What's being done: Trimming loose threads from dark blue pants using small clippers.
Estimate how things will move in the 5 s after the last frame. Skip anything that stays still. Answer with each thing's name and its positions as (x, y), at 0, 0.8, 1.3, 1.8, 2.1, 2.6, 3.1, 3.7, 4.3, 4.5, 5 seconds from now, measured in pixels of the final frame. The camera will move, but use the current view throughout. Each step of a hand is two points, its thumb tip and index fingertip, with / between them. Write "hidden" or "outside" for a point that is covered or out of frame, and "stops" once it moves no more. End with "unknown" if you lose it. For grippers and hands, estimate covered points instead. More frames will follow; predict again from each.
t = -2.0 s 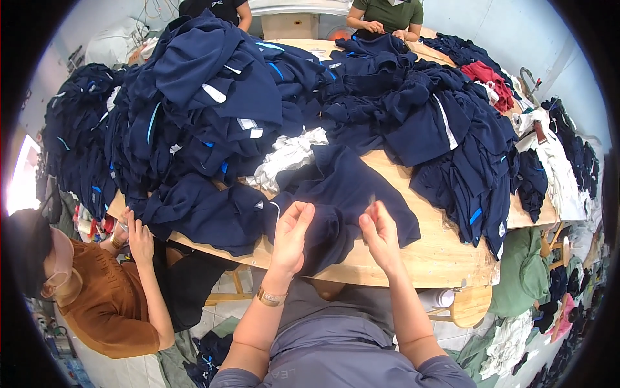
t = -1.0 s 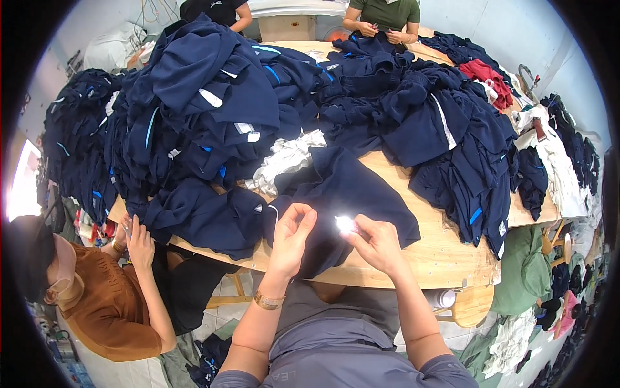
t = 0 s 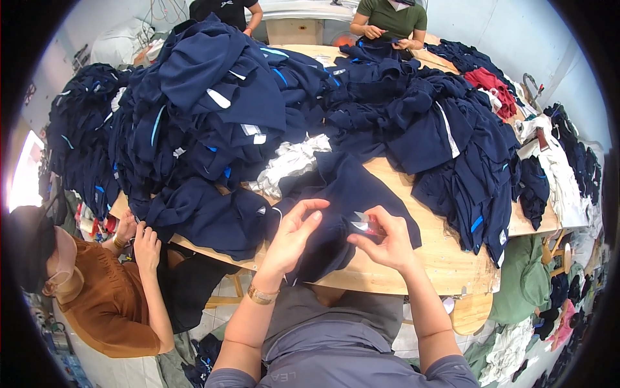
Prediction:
dark blue pants with white stripe: (343, 207) (335, 206) (336, 207) (315, 217) (328, 219) (334, 209) stops
small red thread clippers: (367, 226) (363, 230) (363, 247) (418, 227) (395, 238) (386, 236) (365, 245) (362, 244) (362, 242) (362, 244) (366, 240)
left hand: (321, 216)/(328, 208) (343, 226)/(349, 222) (353, 261)/(350, 263) (282, 155)/(295, 152) (338, 242)/(349, 237) (335, 229)/(351, 230) (341, 237)/(343, 233) (340, 236)/(342, 232) (343, 238)/(343, 233) (343, 239)/(342, 235) (340, 236)/(339, 232)
right hand: (350, 241)/(363, 226) (348, 229)/(354, 228) (358, 251)/(362, 246) (407, 223)/(406, 226) (388, 235)/(382, 240) (388, 239)/(373, 240) (359, 250)/(367, 250) (353, 251)/(366, 247) (355, 249)/(367, 247) (356, 250)/(367, 247) (361, 246)/(367, 247)

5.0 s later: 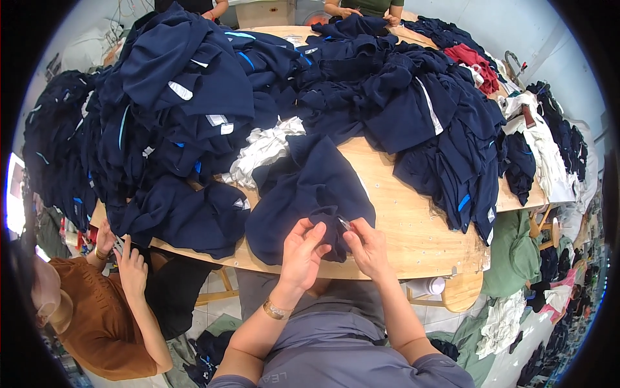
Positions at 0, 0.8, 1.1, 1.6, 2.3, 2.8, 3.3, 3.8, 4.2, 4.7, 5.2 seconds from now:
small red thread clippers: (348, 227) (346, 232) (362, 217) (346, 211) (327, 230) (350, 207) (339, 204) (318, 226) (322, 221) (320, 194) (351, 190)
left hand: (318, 225)/(318, 221) (320, 227)/(320, 223) (320, 227)/(322, 219) (311, 234)/(316, 214) (307, 232)/(297, 199) (302, 230)/(296, 197) (295, 227)/(286, 199) (288, 222)/(277, 194) (291, 226)/(280, 196) (268, 219)/(260, 185) (316, 242)/(311, 259)
right hand: (342, 233)/(349, 234) (335, 240)/(349, 233) (355, 225)/(357, 225) (334, 218)/(326, 204) (320, 241)/(337, 234) (337, 217)/(344, 215) (329, 217)/(333, 215) (311, 237)/(331, 230) (315, 233)/(334, 225) (320, 208)/(325, 190) (330, 198)/(345, 200)

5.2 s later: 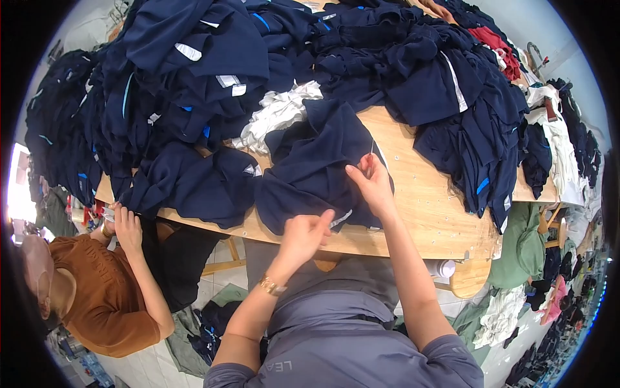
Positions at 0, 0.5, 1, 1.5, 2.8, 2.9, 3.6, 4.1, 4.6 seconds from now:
dark blue pants with white stripe: (322, 175) (333, 173) (332, 171) (327, 167) (374, 173) (369, 173) (353, 186) (368, 182) (362, 180)
small red thread clippers: (370, 160) (427, 168) (423, 175) (344, 203) (456, 206) (462, 206) (426, 208) (437, 209) (393, 183)
left hand: (331, 213)/(324, 231) (278, 199)/(296, 193) (287, 202)/(300, 195) (309, 211)/(311, 201) (290, 152)/(286, 148) (269, 140)/(268, 140) (348, 198)/(343, 203) (366, 181)/(379, 184) (336, 164)/(347, 164)
right hand: (347, 168)/(363, 170) (406, 156)/(416, 168) (399, 166)/(410, 176) (330, 214)/(344, 208) (406, 212)/(408, 207) (448, 200)/(449, 197) (416, 200)/(415, 199) (422, 200)/(423, 190) (390, 186)/(385, 188)

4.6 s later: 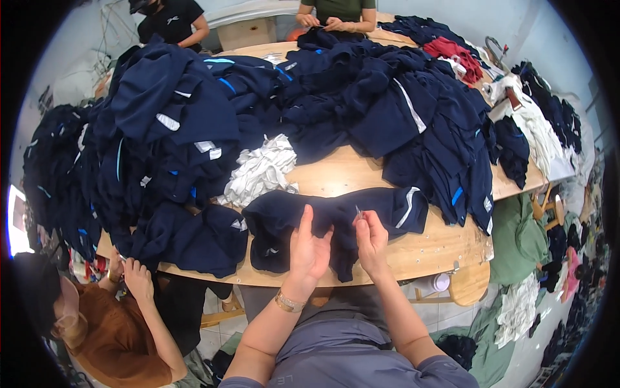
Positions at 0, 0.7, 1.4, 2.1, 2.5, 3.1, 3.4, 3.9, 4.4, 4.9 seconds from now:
small red thread clippers: (360, 215) (342, 219) (362, 215) (357, 224) (354, 222) (356, 221) (360, 220) (353, 224) (371, 209) (372, 196)
left hand: (305, 208)/(315, 206) (313, 210)/(318, 206) (318, 210)/(322, 211) (319, 214)/(323, 209) (325, 216)/(326, 210) (325, 215)/(326, 210) (313, 211)/(319, 205) (321, 214)/(322, 208) (299, 210)/(313, 201) (316, 218)/(320, 217)
right hand: (357, 219)/(354, 221) (334, 225)/(349, 224) (343, 222)/(342, 220) (346, 228)/(362, 229) (343, 228)/(362, 227) (346, 226)/(363, 225) (348, 226)/(365, 225) (342, 229)/(361, 227) (351, 219)/(364, 215) (345, 210)/(360, 204)

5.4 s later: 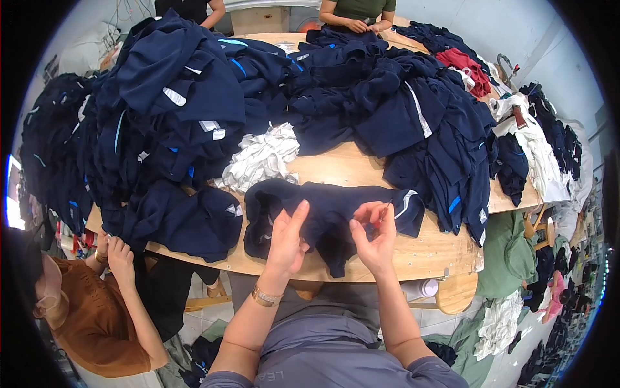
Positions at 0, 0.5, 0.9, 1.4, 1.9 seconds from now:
small red thread clippers: (384, 214) (358, 235) (349, 229) stops
left hand: (308, 203)/(310, 205) (318, 207)/(317, 210) (318, 202)/(314, 206) stops
right hand: (350, 223)/(367, 217) (330, 250)/(351, 241) (338, 238)/(357, 238) stops

